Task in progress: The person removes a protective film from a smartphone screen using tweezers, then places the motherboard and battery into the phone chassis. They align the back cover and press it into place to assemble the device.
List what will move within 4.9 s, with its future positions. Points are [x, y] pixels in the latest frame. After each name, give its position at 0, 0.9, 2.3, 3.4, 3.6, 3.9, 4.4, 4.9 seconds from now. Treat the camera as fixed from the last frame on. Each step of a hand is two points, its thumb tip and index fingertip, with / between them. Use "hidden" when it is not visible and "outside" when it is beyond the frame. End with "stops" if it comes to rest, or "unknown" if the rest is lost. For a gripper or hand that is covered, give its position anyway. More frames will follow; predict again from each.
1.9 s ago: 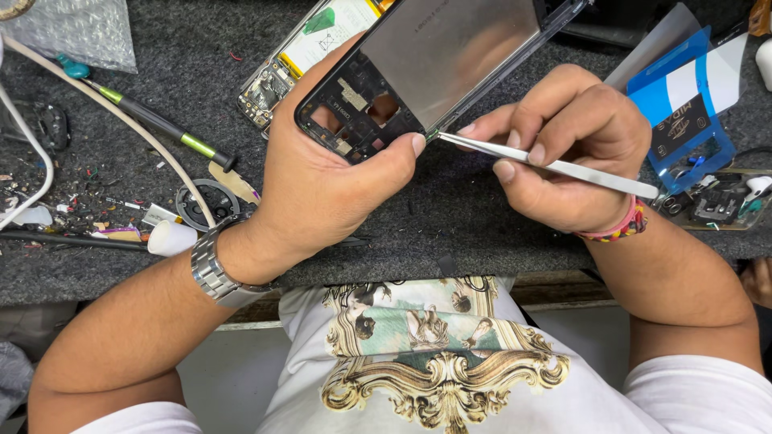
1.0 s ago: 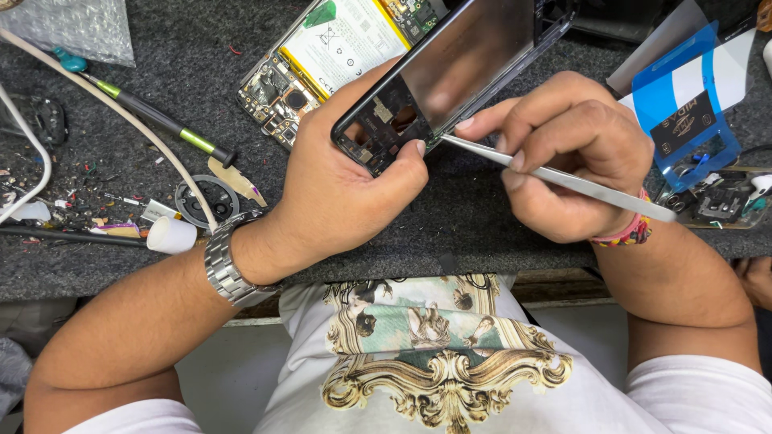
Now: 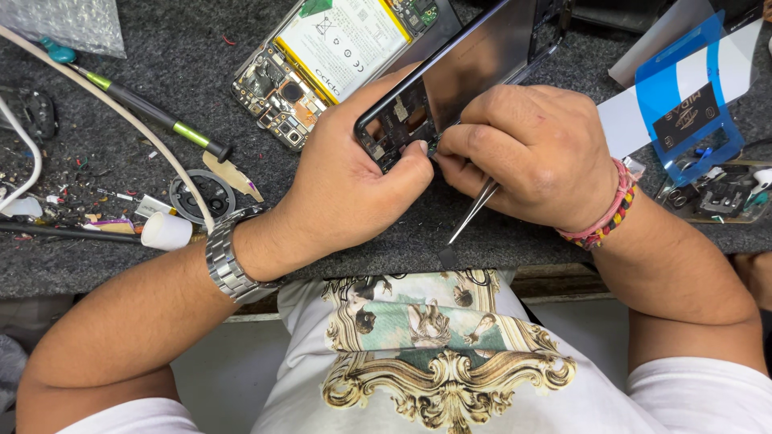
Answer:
black phone chassis frame with metal plate: [464, 66] [468, 75] [442, 67] [433, 79] [436, 77] [438, 75] [438, 76] [439, 69]
silver metal tweezers: [486, 193] [481, 193] [570, 165] [590, 160] [622, 166] [570, 161] [569, 132] [574, 128]
left hand: [421, 151]/[433, 84] [422, 144]/[440, 64] [411, 132]/[425, 88] [393, 133]/[412, 62] [396, 132]/[417, 64] [392, 133]/[419, 65] [397, 130]/[418, 85] [403, 133]/[423, 90]
right hand: [443, 151]/[448, 139] [441, 157]/[441, 138] [490, 176]/[534, 155] [527, 139]/[557, 134] [575, 134]/[567, 119] [522, 157]/[549, 141] [506, 137]/[531, 119] [506, 125]/[529, 109]

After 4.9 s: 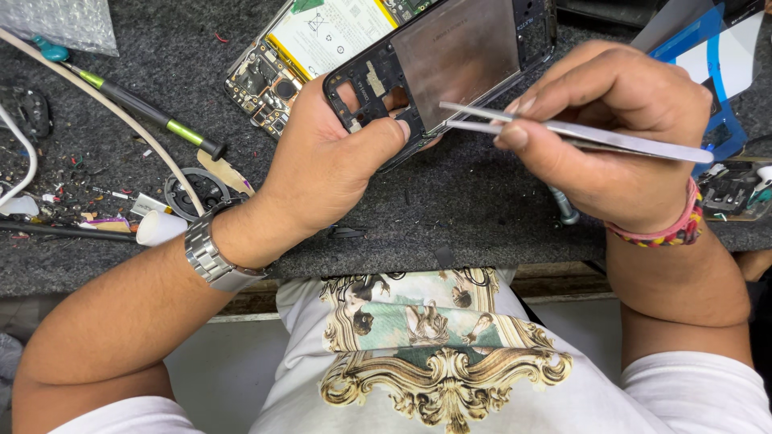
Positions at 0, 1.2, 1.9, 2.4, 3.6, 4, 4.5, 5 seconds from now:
black phone chassis frame with metal plate: [444, 63] [449, 60] [450, 61] [455, 61] [414, 45] [416, 40] [432, 36] [444, 35]
silver metal tweezers: [577, 133] hidden [521, 168] [507, 171] [446, 244] [446, 243] [532, 158] [479, 165]
left hand: [402, 125]/[426, 83] [408, 128]/[425, 111] [409, 132]/[429, 102] [408, 135]/[425, 115] [376, 92]/[378, 56] [381, 90]/[393, 46] [386, 112]/[401, 69] [395, 118]/[410, 62]
right hand: [508, 125]/[533, 110] [519, 138]/[498, 111] [459, 138]/[452, 120] [462, 142]/[456, 125] [449, 234]/[423, 221] [454, 230]/[443, 223] [458, 144]/[466, 129] [430, 125]/[436, 109]

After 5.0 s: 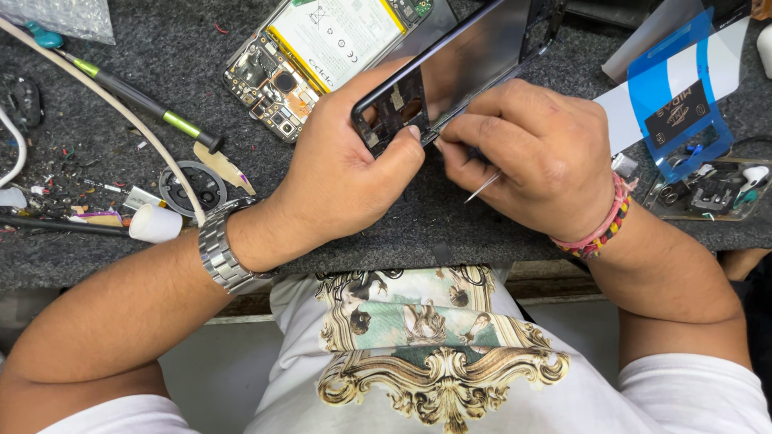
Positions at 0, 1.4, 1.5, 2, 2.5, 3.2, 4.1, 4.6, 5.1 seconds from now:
silver metal tweezers: [491, 181] [502, 184] [547, 175] [580, 126] [561, 128] [560, 127] [563, 132] stops
left hand: [414, 135]/[429, 85] [413, 140]/[435, 77] [420, 136]/[435, 78] [415, 135]/[434, 89] [415, 138]/[431, 103] [416, 137]/[435, 89] [416, 138]/[434, 92] stops
right hand: [446, 143]/[454, 130] [450, 154]/[459, 135] [477, 151]/[483, 134] [541, 155]/[559, 134] [491, 141]/[525, 118] [491, 139]/[525, 116] [492, 139]/[525, 123] stops

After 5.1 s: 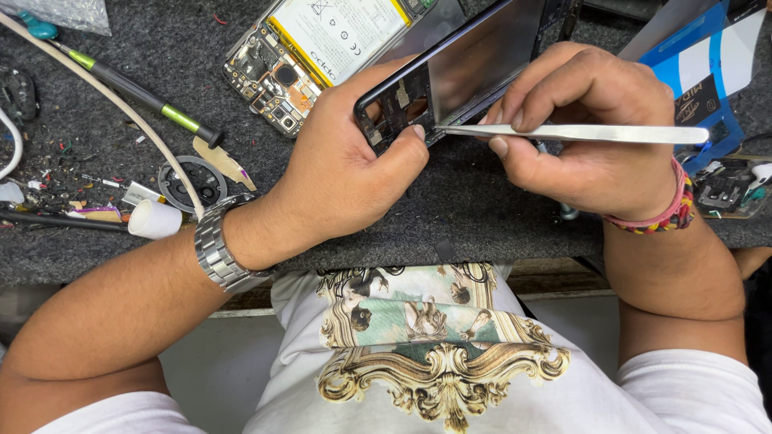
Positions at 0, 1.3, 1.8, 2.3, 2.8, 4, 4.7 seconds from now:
black phone chassis frame with metal plate: [468, 64] [471, 66] [472, 66] [473, 67] [473, 67] [438, 42] [452, 60]
silver metal tweezers: [572, 133] [506, 191] [493, 200] [486, 210] [485, 195] [481, 161] [485, 171]
left hand: [421, 135]/[439, 92] [421, 135]/[439, 115] [421, 138]/[436, 124] [421, 136]/[443, 89] [419, 135]/[441, 83] [396, 83]/[410, 45] [405, 98]/[421, 70]
right hand: [499, 140]/[530, 123] [458, 138]/[461, 119] [454, 145]/[448, 128] [459, 148]/[443, 130] [453, 145]/[443, 126] [475, 182]/[473, 156] [438, 135]/[442, 115]

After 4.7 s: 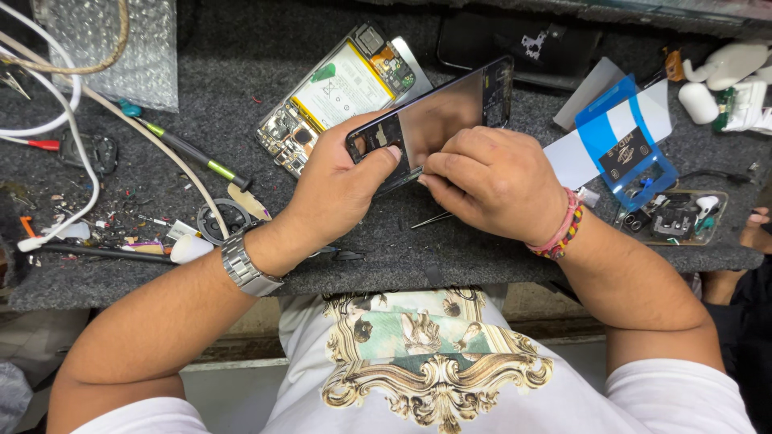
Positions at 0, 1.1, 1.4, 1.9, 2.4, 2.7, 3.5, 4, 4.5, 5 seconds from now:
black phone chassis frame with metal plate: [434, 123] [436, 161] [440, 160] [427, 112] [404, 106] [410, 128] [403, 134] [365, 169] [260, 195] [277, 185]
phone display assembly with motherboard and battery: [338, 94] [338, 94] [338, 94] [338, 94] [338, 94] [338, 94] [338, 94] [338, 94] [338, 114] [372, 128]
left hand: [397, 152]/[410, 131] [409, 171]/[427, 147] [407, 171]/[432, 133] [368, 107]/[392, 85] [386, 121]/[391, 80] [392, 140]/[401, 103] [385, 136]/[399, 109] [338, 161]/[357, 132] [226, 202]/[235, 174] [243, 195]/[254, 159]
right hand: [426, 181]/[427, 165] [445, 149]/[435, 125] [474, 125]/[481, 114] [489, 106]/[490, 95] [463, 135]/[467, 117] [606, 82]/[608, 74] [475, 254]/[484, 248] [449, 154]/[449, 138] [375, 130]/[320, 64] [392, 141]/[379, 92]

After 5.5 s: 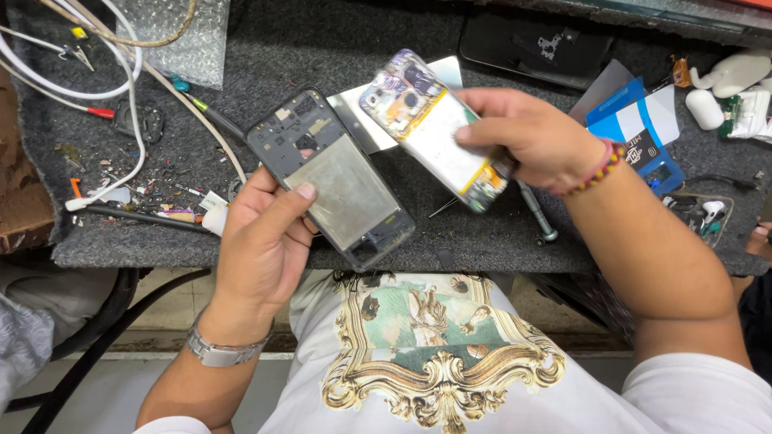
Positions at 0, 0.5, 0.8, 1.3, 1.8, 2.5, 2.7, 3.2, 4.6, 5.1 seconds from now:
black phone chassis frame with metal plate: [330, 181] [372, 197] [377, 201] [395, 205] [386, 223] [396, 242] [394, 240] hidden [393, 226] [389, 221]
phone display assembly with motherboard and battery: [437, 130] [483, 198] [504, 190] [455, 203] [410, 199] [383, 184] [382, 187] [380, 194] [374, 188] [369, 189]
left hand: [305, 187]/[310, 154] [352, 206]/[356, 177] [360, 208]/[364, 178] [381, 221]/[387, 181] [391, 222]/[397, 185] [390, 215]/[395, 181] [392, 217]/[398, 180] [391, 216]/[396, 184] [383, 217]/[393, 180] [382, 210]/[394, 188]
right hand: [455, 134]/[425, 108] [528, 181]/[452, 181] [550, 190]/[489, 157] [466, 190]/[451, 168] [432, 196]/[422, 173] [426, 191]/[418, 163] [429, 191]/[422, 166] [423, 187]/[412, 163] [422, 192]/[414, 160] [419, 199]/[419, 168]

